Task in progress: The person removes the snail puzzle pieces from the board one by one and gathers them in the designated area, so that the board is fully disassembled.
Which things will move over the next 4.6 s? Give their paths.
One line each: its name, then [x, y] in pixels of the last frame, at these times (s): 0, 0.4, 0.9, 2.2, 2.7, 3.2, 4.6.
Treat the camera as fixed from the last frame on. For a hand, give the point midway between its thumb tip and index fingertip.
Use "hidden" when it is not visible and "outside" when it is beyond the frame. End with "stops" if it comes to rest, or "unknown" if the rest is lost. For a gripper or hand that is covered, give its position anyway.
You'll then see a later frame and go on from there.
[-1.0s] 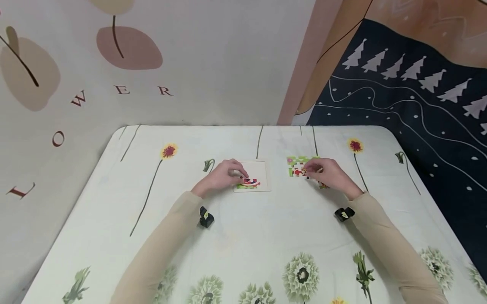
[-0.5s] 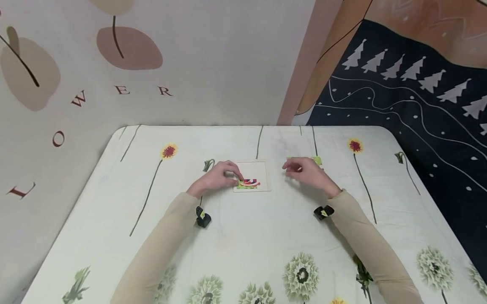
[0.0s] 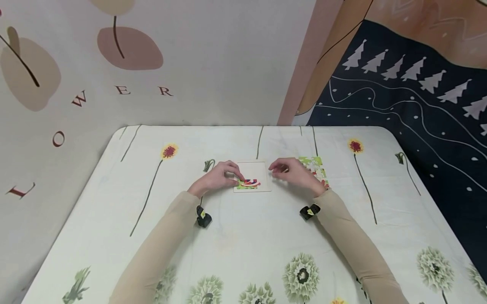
red, white and green puzzle piece: [253, 183] [253, 183] [253, 183] [252, 183] [257, 180] [263, 178] [292, 177]
right hand: [265, 173] [258, 175] [251, 178] [249, 179] [255, 175] [261, 173] [290, 174]

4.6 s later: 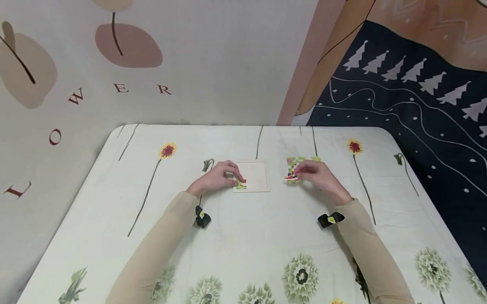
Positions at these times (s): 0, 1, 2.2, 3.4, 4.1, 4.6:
red, white and green puzzle piece: [292, 177] [308, 183] stops
left hand: [234, 183] [233, 184] [233, 183] [227, 171] stops
right hand: [290, 174] [306, 179] [306, 180] [286, 171] [263, 173] [245, 176]

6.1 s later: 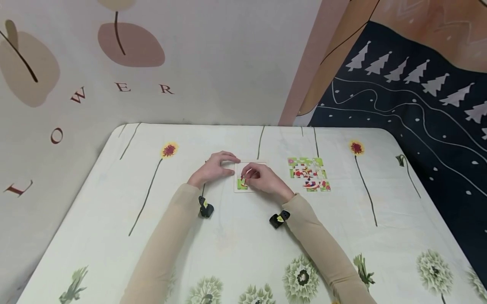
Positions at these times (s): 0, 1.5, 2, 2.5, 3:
green corner puzzle piece: [242, 183] [261, 179] [270, 178] [280, 178] [289, 178]
right hand: [239, 179] [256, 173] [266, 172] [277, 172] [287, 172]

